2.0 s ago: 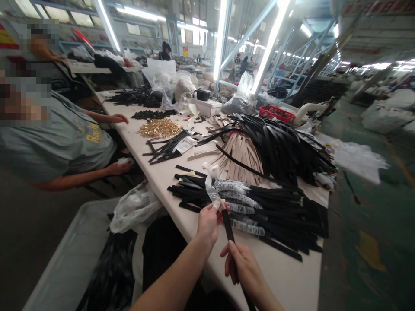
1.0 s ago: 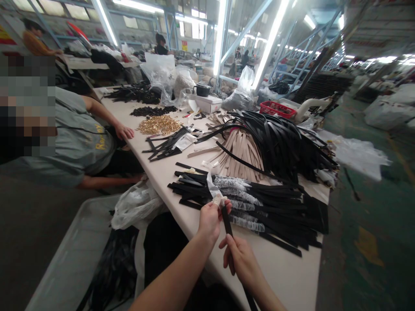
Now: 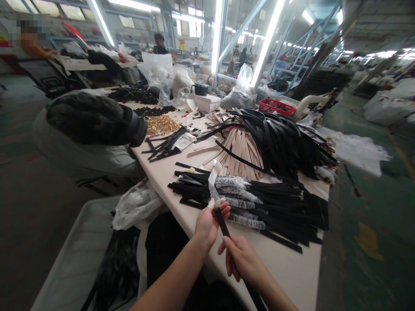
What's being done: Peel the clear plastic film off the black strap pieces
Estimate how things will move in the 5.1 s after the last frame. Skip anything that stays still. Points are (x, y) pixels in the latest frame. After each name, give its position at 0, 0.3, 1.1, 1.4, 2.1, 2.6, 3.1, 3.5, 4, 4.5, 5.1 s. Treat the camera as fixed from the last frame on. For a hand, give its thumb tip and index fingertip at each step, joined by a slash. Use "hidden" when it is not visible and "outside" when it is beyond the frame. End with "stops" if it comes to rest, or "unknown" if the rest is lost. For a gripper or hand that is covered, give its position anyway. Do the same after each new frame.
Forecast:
black strap: (234, 256) (234, 255) (236, 260) (246, 250) (238, 259) (233, 247) (235, 238) (234, 234) (232, 232) (227, 227) (229, 227)
clear plastic sleeve: (213, 184) (214, 183) (214, 184) (215, 185) (218, 184) (207, 190) (217, 189) (217, 196) (216, 199) (211, 190) (213, 196)
left hand: (214, 200)/(222, 200) (214, 201)/(222, 201) (214, 199)/(222, 199) (216, 201)/(225, 201) (222, 201)/(228, 202) (215, 203)/(220, 204) (225, 212)/(231, 220) (229, 217)/(236, 225) (227, 213)/(234, 217) (228, 213)/(233, 220) (227, 211)/(232, 212)
right hand: (223, 236)/(219, 253) (222, 235)/(219, 251) (224, 237)/(220, 255) (230, 222)/(229, 230) (225, 231)/(219, 253) (226, 230)/(222, 240) (231, 228)/(227, 241) (232, 233)/(229, 243) (234, 237)/(230, 246) (232, 236)/(229, 249) (233, 235)/(233, 247)

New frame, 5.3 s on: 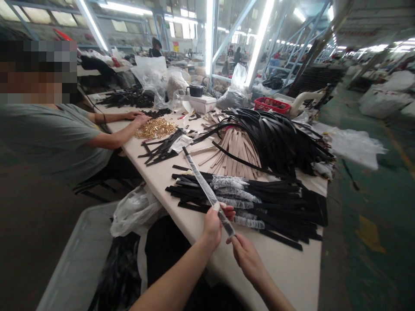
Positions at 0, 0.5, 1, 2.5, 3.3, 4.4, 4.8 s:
black strap: (227, 226) (230, 229) (225, 228) (211, 231) (221, 221) (235, 211) hidden
clear plastic sleeve: (211, 195) (214, 200) (212, 201) (225, 252) (217, 236) (243, 206) hidden
bundle of sleeved black straps: (244, 203) (244, 203) (244, 203) (244, 203) (244, 203) (244, 203) (237, 195)
left hand: (220, 203)/(225, 206) (226, 210)/(231, 213) (230, 229)/(232, 229) (225, 202)/(227, 213) (230, 213)/(233, 216) (230, 202)/(230, 203) (195, 205)/(212, 182)
right hand: (231, 235)/(229, 244) (230, 232)/(229, 244) (226, 231)/(227, 245) (250, 136)/(245, 145) (258, 164)/(255, 159) (287, 208)/(286, 201) (265, 224)/(262, 192)

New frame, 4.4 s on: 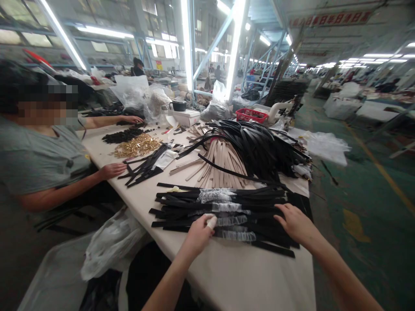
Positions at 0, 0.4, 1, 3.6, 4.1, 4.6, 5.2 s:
bundle of sleeved black straps: (226, 213) (223, 213) (225, 207) (218, 226) (217, 225) (217, 224) (224, 230)
pale yellow strip: (174, 189) (174, 189) (174, 189) (174, 189) (158, 200) (167, 172) (167, 172)
left hand: (218, 220)/(218, 221) (183, 227)/(198, 200) (182, 216)/(197, 196) (174, 239)/(183, 215) (151, 203)/(160, 201) (185, 204)/(191, 184) (177, 244)/(190, 216)
right hand: (275, 218)/(273, 210) (257, 237)/(250, 203) (258, 223)/(250, 196) unknown

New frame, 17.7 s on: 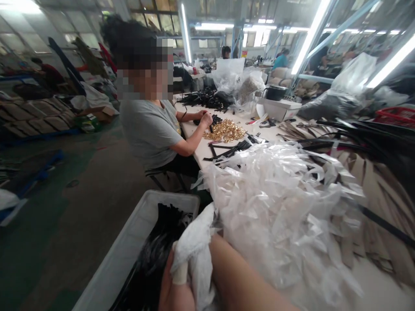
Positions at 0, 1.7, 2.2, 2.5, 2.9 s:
white plastic bag: hidden (146, 257) (138, 268) (129, 280) (145, 259)

